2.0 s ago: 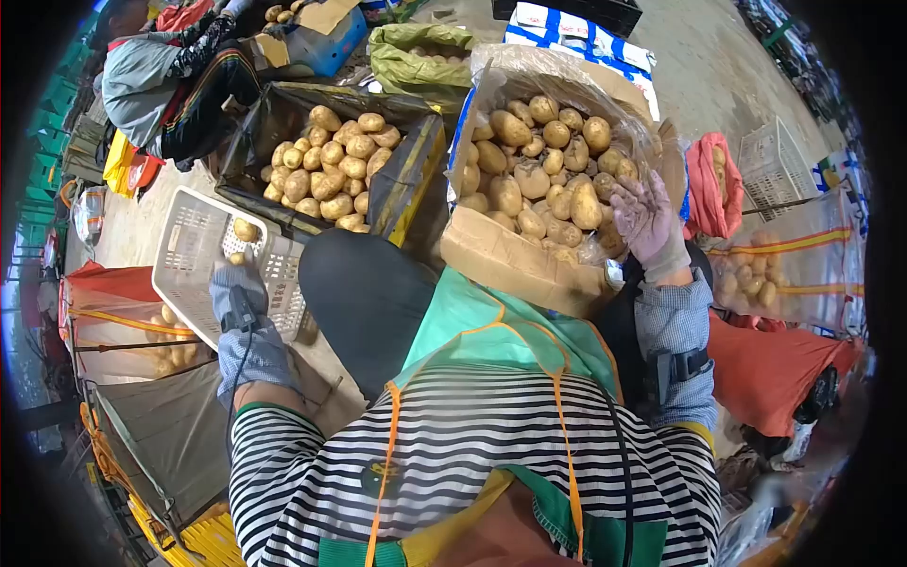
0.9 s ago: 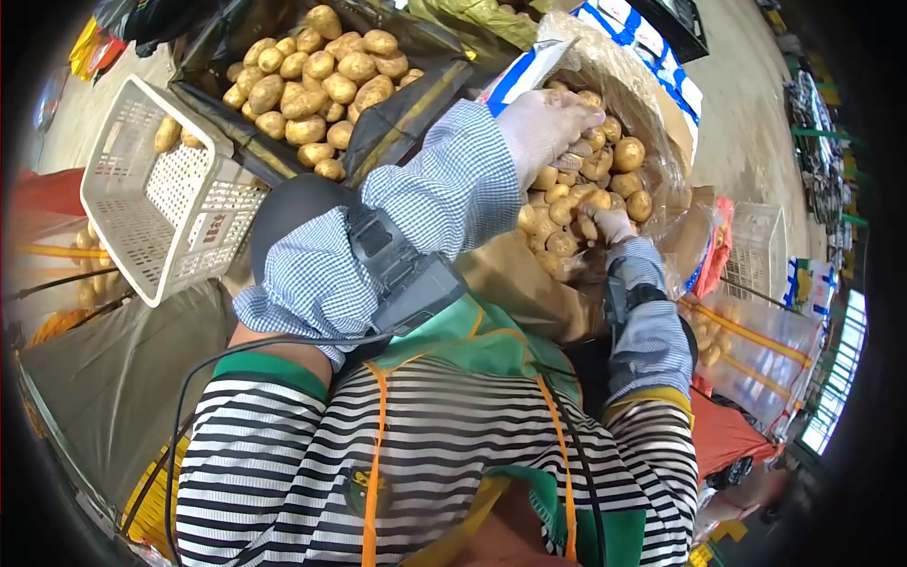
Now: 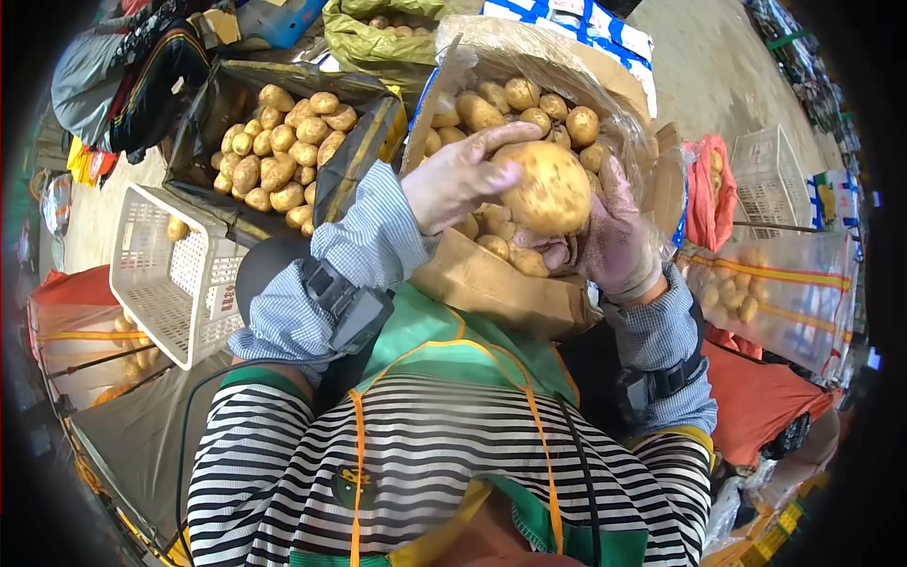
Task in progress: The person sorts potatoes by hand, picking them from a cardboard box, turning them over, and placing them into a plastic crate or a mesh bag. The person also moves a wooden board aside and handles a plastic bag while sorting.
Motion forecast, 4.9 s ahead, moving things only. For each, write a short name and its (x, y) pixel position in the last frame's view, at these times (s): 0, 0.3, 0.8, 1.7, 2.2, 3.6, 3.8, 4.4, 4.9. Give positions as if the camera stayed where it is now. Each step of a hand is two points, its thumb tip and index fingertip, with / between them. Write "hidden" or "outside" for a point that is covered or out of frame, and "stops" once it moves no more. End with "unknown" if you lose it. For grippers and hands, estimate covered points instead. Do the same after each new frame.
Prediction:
large speckled potato: (543, 187) (522, 166) (524, 165) (547, 170) (493, 134) (300, 165) stops
large smooth oblong potato: hidden hidden hidden hidden hidden hidden hidden (498, 184) (522, 171)
cardboard box flap: (427, 111) (427, 111) (427, 111) (427, 111) (427, 111) (432, 89) (431, 79) (419, 116) (419, 116)
left hand: (532, 177)/(539, 136) (521, 143)/(531, 125) (542, 150)/(514, 115) (531, 188)/(543, 172) (440, 107)/(478, 102) (363, 84)/(401, 75) (366, 74)/(401, 75) (514, 201)/(483, 122) (477, 111)/(504, 96)
right hand: (616, 157)/(531, 168) (581, 181)/(556, 179) (582, 170)/(563, 184) (597, 143)/(524, 150) (492, 188)/(483, 196) (449, 202)/(472, 200) (464, 185)/(485, 179) (559, 149)/(486, 166) (560, 149)/(498, 172)

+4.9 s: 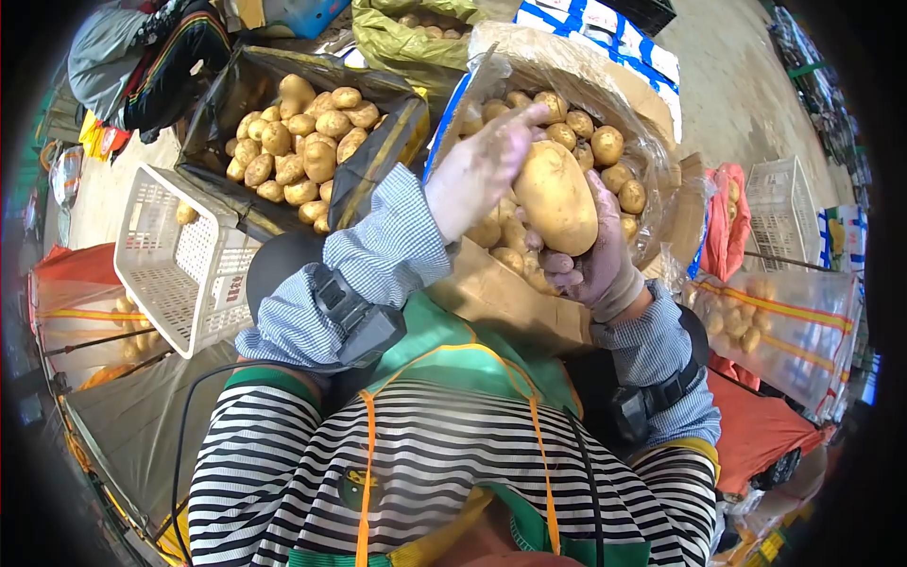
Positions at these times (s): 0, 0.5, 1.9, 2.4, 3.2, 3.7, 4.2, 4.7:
large smooth oblong potato: (556, 197) (547, 200) (550, 187) (348, 89) (267, 195) stops
round blemished potato: hidden hidden hidden hidden hidden (489, 199) (529, 211) (542, 205)
cardboard box flap: (452, 116) (452, 116) (452, 116) (452, 116) (429, 140) (410, 158) (429, 126) (429, 126)
left hand: (518, 132)/(543, 117) (518, 155)/(543, 135) (549, 194)/(550, 160) (300, 83)/(328, 83) (359, 74)/(391, 64) (412, 98)/(434, 78) (526, 234)/(548, 153) (531, 160)/(556, 148)
right hand: (592, 175)/(529, 194) (587, 174)/(529, 183) (594, 188)/(544, 185) (578, 178)/(533, 199) (475, 241)/(487, 227) (487, 226)/(491, 183) (534, 252)/(541, 174) (546, 247)/(557, 166)

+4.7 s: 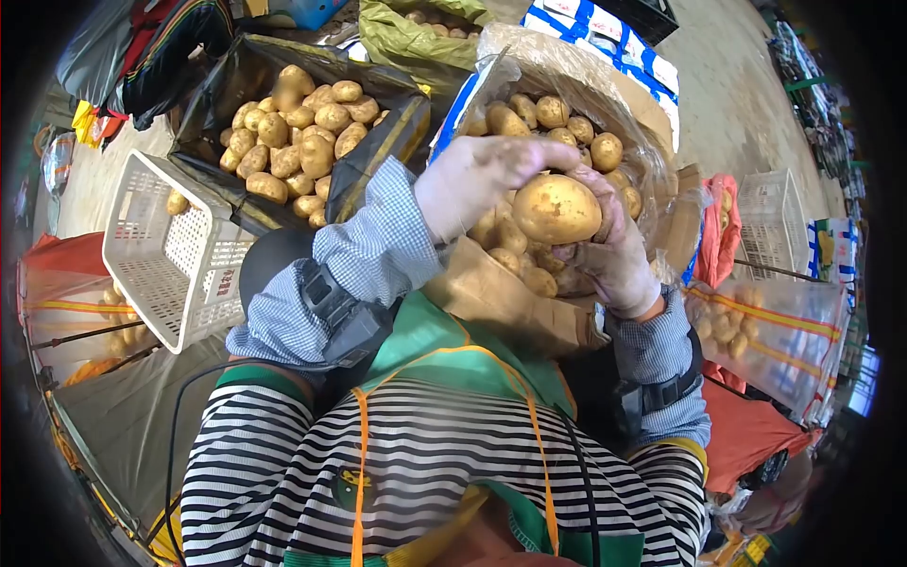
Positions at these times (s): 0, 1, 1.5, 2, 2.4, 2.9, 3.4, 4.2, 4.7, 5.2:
oblong dirt-spotted potato: hidden hidden hidden (534, 132) (561, 193) (562, 193) (543, 185) (376, 131) (303, 118) (303, 118)
cardboard box flap: (458, 116) (458, 116) (446, 96) (416, 95) (446, 122) (446, 122) (446, 122) (446, 122) (463, 90) (468, 100)
left hand: (555, 166)/(573, 155) (436, 89)/(481, 99) (459, 116)/(480, 121) (443, 112)/(443, 117) (525, 230)/(544, 140) (532, 145)/(552, 142) (549, 207)/(547, 164) (291, 61)/(327, 61) (416, 80)/(454, 84) (422, 67)/(451, 74)
right hand: (557, 251)/(569, 172) (857, 342)/(851, 313) (501, 136)/(523, 116) (525, 137)/(522, 114) (554, 260)/(567, 155) (597, 222)/(573, 174) (605, 171)/(536, 182) (597, 168)/(573, 178) (495, 173)/(494, 166) (501, 144)/(509, 142)

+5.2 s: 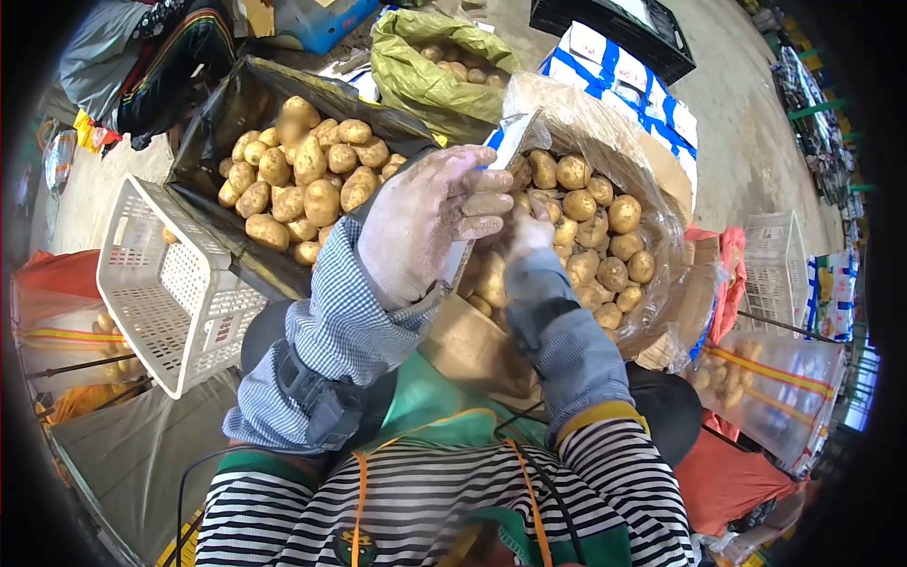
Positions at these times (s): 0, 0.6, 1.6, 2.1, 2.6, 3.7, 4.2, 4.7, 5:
small brown potato: hidden hidden hidden hidden hidden hidden (555, 50) (450, 58) (450, 58)
cardboard box flap: (490, 163) (478, 183) (478, 183) (481, 166) (457, 146) (467, 153) (459, 146) (445, 147) (448, 146)
clear plastic liner bag: (592, 133) (592, 133) (592, 133) (592, 133) (592, 133) (550, 146) (534, 128) (547, 137) (547, 137)
left hand: (457, 156)/(487, 159) (532, 278)/(533, 219) unknown
right hand: (518, 205)/(526, 201) (578, 258)/(552, 233) (639, 330)/(627, 293) (586, 330)/(591, 300) (527, 234)/(532, 218) (543, 167)/(543, 162) (537, 29)/(528, 39) (495, 212)/(500, 216) (483, 179)/(490, 187)

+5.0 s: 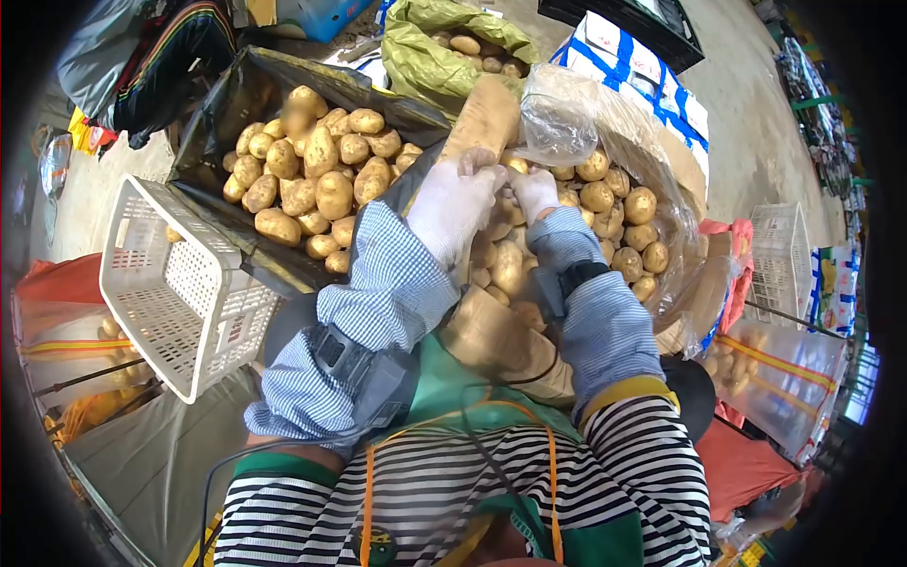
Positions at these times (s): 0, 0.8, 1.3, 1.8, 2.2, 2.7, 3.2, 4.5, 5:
smooth pear-shaped potato: hidden (572, 242) (463, 116) (282, 159) stops
smooth oval potato: hidden hidden hidden hidden hidden (616, 307) (355, 105) hidden hidden
cardboard box flap: (476, 139) (508, 210) (508, 210) (511, 184) (483, 150) (516, 206) stops
left hand: (501, 177)/(497, 172) (604, 274)/(594, 270) (443, 136)/(472, 136) (538, 243)/(539, 230) (496, 203)/(497, 175) (594, 317)/(611, 269) (356, 91)/(373, 94) (625, 327)/(628, 272) (681, 335)/(667, 278)
right hand: (503, 170)/(510, 178) (647, 293)/(600, 321) (655, 277)/(593, 310) (524, 232)/(522, 222) (494, 208)/(501, 184) (649, 291)/(592, 291) (634, 248)/(583, 266) (675, 297)/(620, 285) (675, 317)/(628, 297)

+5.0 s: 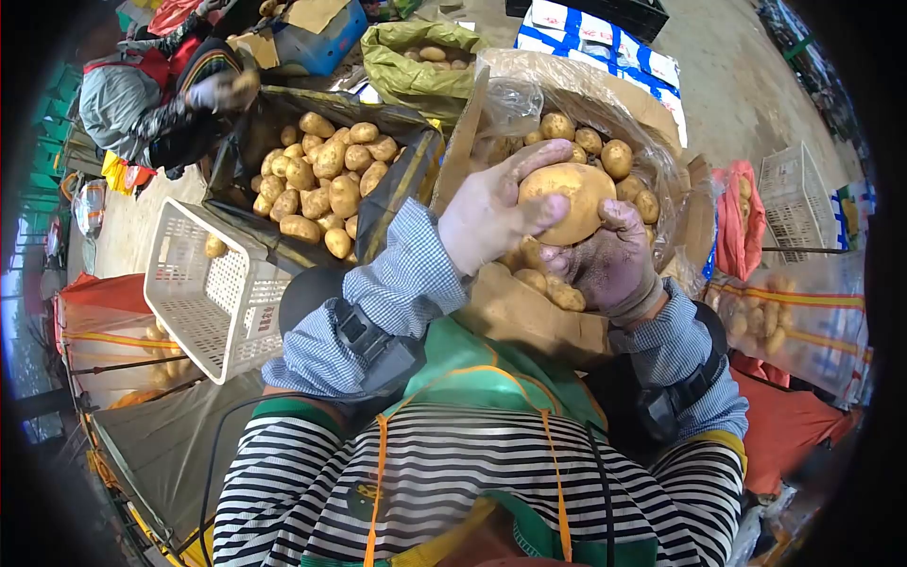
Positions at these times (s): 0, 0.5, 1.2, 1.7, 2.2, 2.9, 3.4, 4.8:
large oval potato: (567, 203) (557, 193) (464, 111) (330, 128) stops
large mottled potato: hidden hidden hidden hidden hidden (568, 185) (550, 171) (562, 182)
cardboard box flap: (459, 142) (459, 142) (459, 142) (447, 136) (436, 131) (462, 133) stops
left hand: (560, 177)/(566, 156) (554, 233)/(552, 149) (401, 98)/(427, 87) (428, 107)/(444, 97) (496, 156)/(494, 152) (525, 191)/(546, 194) (520, 211)/(521, 124) (533, 195)/(540, 139)
right hand: (602, 199)/(549, 192) (576, 223)/(560, 179) (579, 182)/(546, 190) (512, 220)/(512, 217) (494, 222)/(490, 206) (561, 216)/(588, 140) (575, 217)/(587, 140) (581, 229)/(600, 148)

